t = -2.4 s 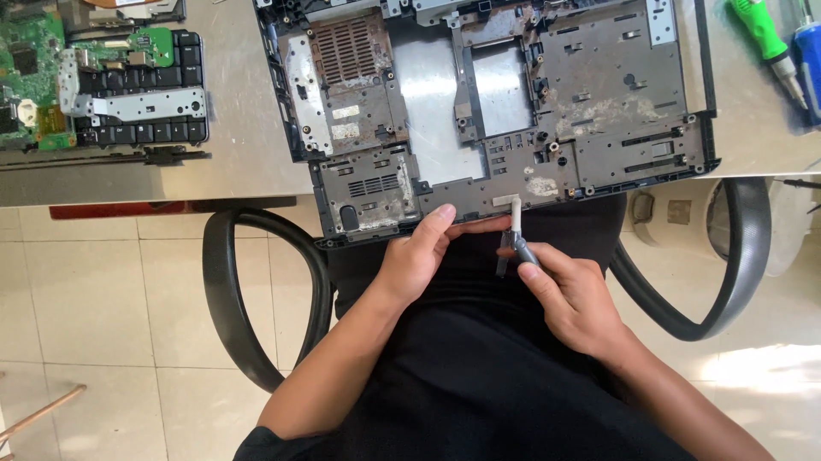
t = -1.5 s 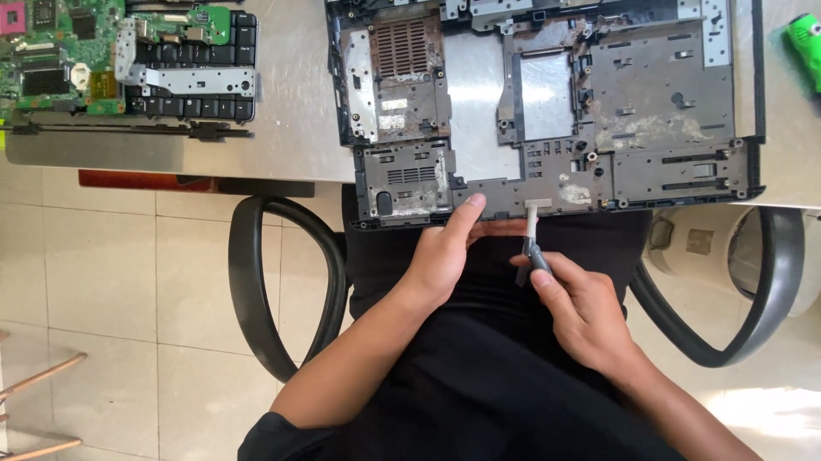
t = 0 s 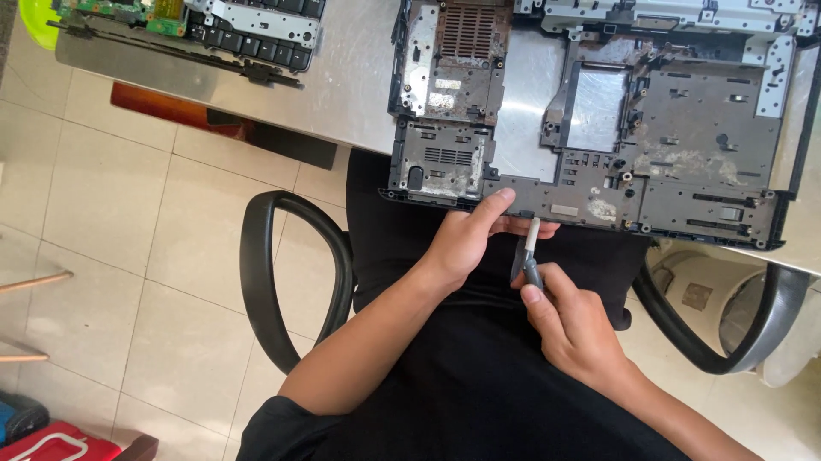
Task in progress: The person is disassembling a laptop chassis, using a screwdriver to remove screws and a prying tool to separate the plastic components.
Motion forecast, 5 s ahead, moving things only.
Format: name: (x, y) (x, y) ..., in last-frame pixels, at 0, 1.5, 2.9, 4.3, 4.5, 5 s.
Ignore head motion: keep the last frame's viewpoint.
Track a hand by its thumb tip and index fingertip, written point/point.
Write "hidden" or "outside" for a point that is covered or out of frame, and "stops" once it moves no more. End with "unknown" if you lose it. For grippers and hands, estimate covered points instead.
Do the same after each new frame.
black laptop bottom chassis: (593, 102) (585, 102) (552, 80) (544, 72) (540, 67) (554, 75)
gray double-ended brush and pry tool: (532, 275) (542, 262) (571, 202) (531, 167) (555, 147) (516, 159)
left hand: (513, 189)/(543, 217) (456, 173)/(518, 218) (443, 171)/(481, 202) (434, 172)/(478, 204) (408, 165)/(470, 207) (395, 169)/(398, 213)
right hand: (531, 283)/(517, 284) (531, 276)/(510, 279) (575, 207)/(559, 175) (555, 167)/(511, 150) (587, 154)/(537, 137) (537, 173)/(486, 151)

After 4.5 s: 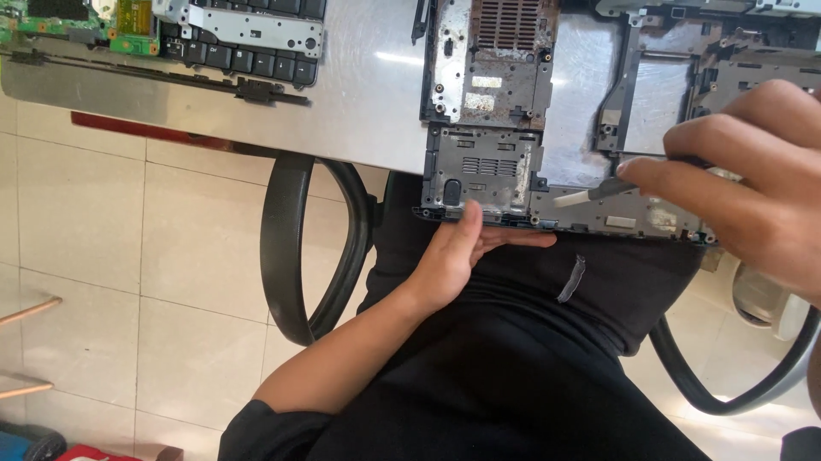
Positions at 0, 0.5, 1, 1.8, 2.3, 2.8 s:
black laptop bottom chassis: (644, 90) (646, 91) (654, 98) (681, 99) (680, 98) (680, 67)
gray double-ended brush and pry tool: (648, 177) (604, 193) (623, 196) outside outside outside
left hand: (475, 203)/(543, 243) (446, 198)/(449, 244) (457, 197)/(524, 232) (539, 220)/(549, 259) (552, 218)/(531, 259) (577, 191)/(600, 186)
right hand: (687, 185)/(626, 166) (628, 208)/(568, 184) (645, 187)/(588, 181) outside outside outside

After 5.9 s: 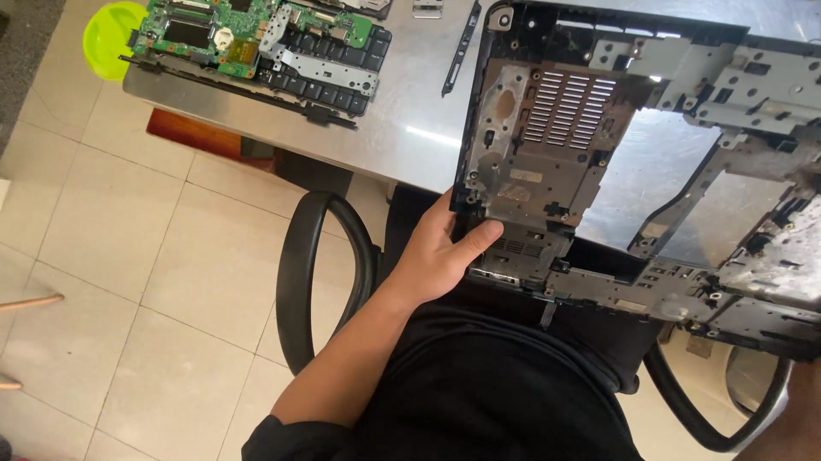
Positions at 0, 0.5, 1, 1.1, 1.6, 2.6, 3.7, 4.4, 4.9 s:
black laptop bottom chassis: (680, 186) (677, 210) (700, 242) (694, 240) (698, 250) (693, 240) (696, 243) (703, 234) (626, 151)
gray double-ended brush and pry tool: hidden hidden (707, 300) (686, 290) (745, 267) (669, 275) (655, 258) (819, 256) (779, 265)
left hand: (496, 226)/(502, 186) (506, 256)/(517, 220) (526, 270)/(538, 239) (527, 273)/(538, 239) (530, 277)/(542, 246) (529, 270)/(540, 244) (530, 275)/(543, 245) (508, 251)/(519, 223) (482, 228)/(470, 210)

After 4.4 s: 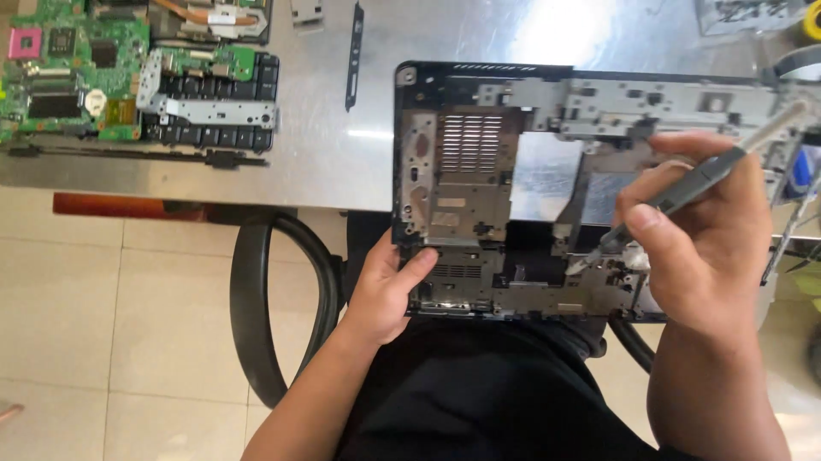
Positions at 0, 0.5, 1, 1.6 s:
black laptop bottom chassis: (597, 192) (514, 131) (502, 140) (519, 101)
gray double-ended brush and pry tool: (680, 195) (654, 210) outside (801, 122)
left hand: (433, 251)/(438, 221) (401, 236)/(391, 219) (358, 238)/(355, 224) (351, 169)/(354, 157)
right hand: (631, 208)/(661, 151) (626, 230)/(718, 99) outside (787, 130)/(783, 105)

